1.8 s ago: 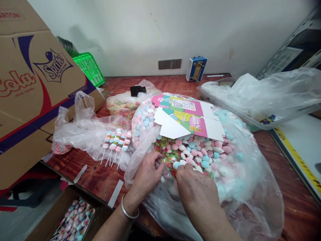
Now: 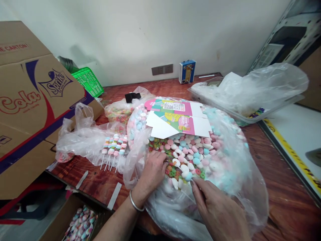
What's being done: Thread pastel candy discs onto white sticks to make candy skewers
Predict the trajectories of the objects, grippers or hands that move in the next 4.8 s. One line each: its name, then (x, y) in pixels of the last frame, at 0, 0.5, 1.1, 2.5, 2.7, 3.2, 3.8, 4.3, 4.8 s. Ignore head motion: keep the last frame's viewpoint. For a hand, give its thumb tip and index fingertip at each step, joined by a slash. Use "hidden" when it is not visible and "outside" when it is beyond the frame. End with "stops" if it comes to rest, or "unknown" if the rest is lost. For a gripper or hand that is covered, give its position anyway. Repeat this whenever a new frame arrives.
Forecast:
candy skewer on white stick: (187, 175) (188, 177) (187, 177) (191, 177) (188, 179) (189, 178) (189, 179) (190, 161) (202, 164)
orange gummy candy: hidden hidden hidden hidden hidden (182, 169) (187, 175) (189, 158) (201, 158)
left hand: (167, 161)/(169, 160) (173, 162)/(173, 158) (175, 163)/(174, 159) (172, 165)/(173, 164) (174, 164)/(177, 162) (180, 167)/(181, 165) (188, 170)/(193, 169) (184, 158)/(185, 159) (194, 165)/(193, 163)
right hand: (196, 184)/(193, 182) (196, 187)/(193, 182) (192, 187)/(191, 185) (199, 186)/(194, 186) (198, 189)/(193, 188) (197, 188)/(190, 188) (192, 185)/(187, 191) (195, 168)/(192, 170) (195, 172)/(190, 164)

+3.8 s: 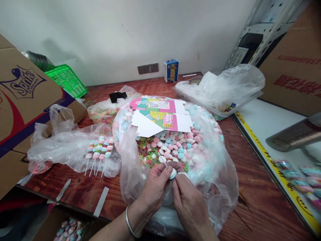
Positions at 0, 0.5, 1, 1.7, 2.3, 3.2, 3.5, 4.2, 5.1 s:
candy skewer on white stick: (173, 174) (174, 157) (183, 158) (182, 173) (177, 172) (156, 158) (156, 157) (159, 156) (165, 160)
orange gummy candy: (171, 170) (174, 154) (182, 152) (179, 171) (175, 169) (154, 157) (153, 156) (157, 154) (163, 157)
pale pink candy disc: hidden hidden (175, 164) (163, 152) (166, 155) (150, 155) (149, 153) (154, 152) (159, 154)
left hand: (171, 165)/(176, 163) (168, 154)/(170, 155) (176, 160)/(175, 158) (165, 154)/(163, 147) (168, 159)/(168, 152) (137, 150)/(143, 148) (138, 148)/(142, 147) (145, 149)/(149, 147) (155, 147)/(153, 148)
right hand: (175, 179)/(171, 185) (179, 163)/(176, 165) (177, 166)/(173, 159) (189, 186)/(185, 184) (181, 184)/(181, 191) (165, 166)/(165, 169) (163, 164)/(164, 169) (167, 162)/(167, 169) (172, 170)/(172, 174)

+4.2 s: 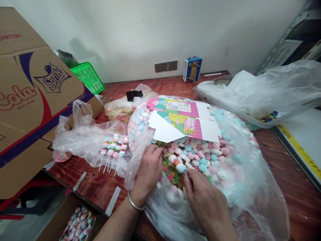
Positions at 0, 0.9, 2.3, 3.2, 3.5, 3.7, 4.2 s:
candy skewer on white stick: (178, 165) (187, 171) (239, 172) (223, 179) (215, 186) (215, 187) (213, 185)
orange gummy candy: (176, 162) (185, 168) (238, 170) (224, 180) (217, 188) (217, 189) (213, 187)
pale pink candy disc: (173, 159) (180, 163) (236, 164) (219, 174) (212, 181) (213, 183) (210, 181)
left hand: (162, 154)/(166, 152) (176, 155)/(173, 155) (208, 170)/(210, 169) (206, 165)/(199, 156) (201, 162)/(195, 152) (202, 165)/(197, 154) (201, 167)/(201, 157)
right hand: (188, 174)/(187, 181) (197, 186)/(195, 190) (227, 178)/(224, 177) (230, 201)/(221, 192) (227, 212)/(221, 213) (226, 212)/(223, 220) (222, 205)/(216, 216)

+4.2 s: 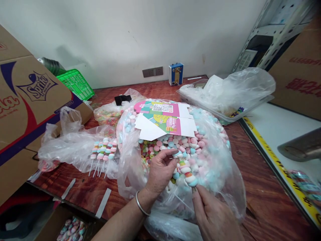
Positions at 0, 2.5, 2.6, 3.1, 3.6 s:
candy skewer on white stick: (187, 173) (96, 153) (96, 151) (92, 156) (92, 156)
white stick: hidden hidden hidden (192, 206) (183, 204)
left hand: (179, 158)/(178, 150) (105, 155)/(100, 147) (98, 154)/(92, 146) (90, 159)/(86, 152) (171, 186)/(172, 185)
right hand: (194, 188)/(191, 198) (201, 214)/(200, 206) (206, 213)/(202, 209) (201, 218)/(196, 217) (187, 219)/(184, 215)

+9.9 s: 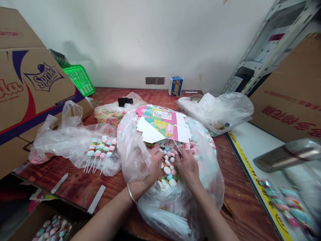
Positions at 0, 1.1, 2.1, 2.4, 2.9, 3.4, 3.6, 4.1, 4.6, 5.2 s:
white stick: (177, 147) (191, 176) (176, 176) (177, 177) (174, 177) (157, 163) (154, 161) (153, 160) (158, 163) (154, 163)
pink candy disc: hidden (164, 162) (167, 163) (169, 165) (170, 172) (157, 162) (154, 160) (157, 163) (159, 164) (156, 163)
right hand: (177, 153)/(175, 150) (178, 174)/(176, 172) (186, 195)/(181, 175) (187, 195)/(181, 179) (183, 194)/(175, 181) (166, 169)/(164, 171) (163, 166)/(159, 168) (162, 169)/(161, 170) (168, 172)/(165, 172) (165, 169)/(161, 173)

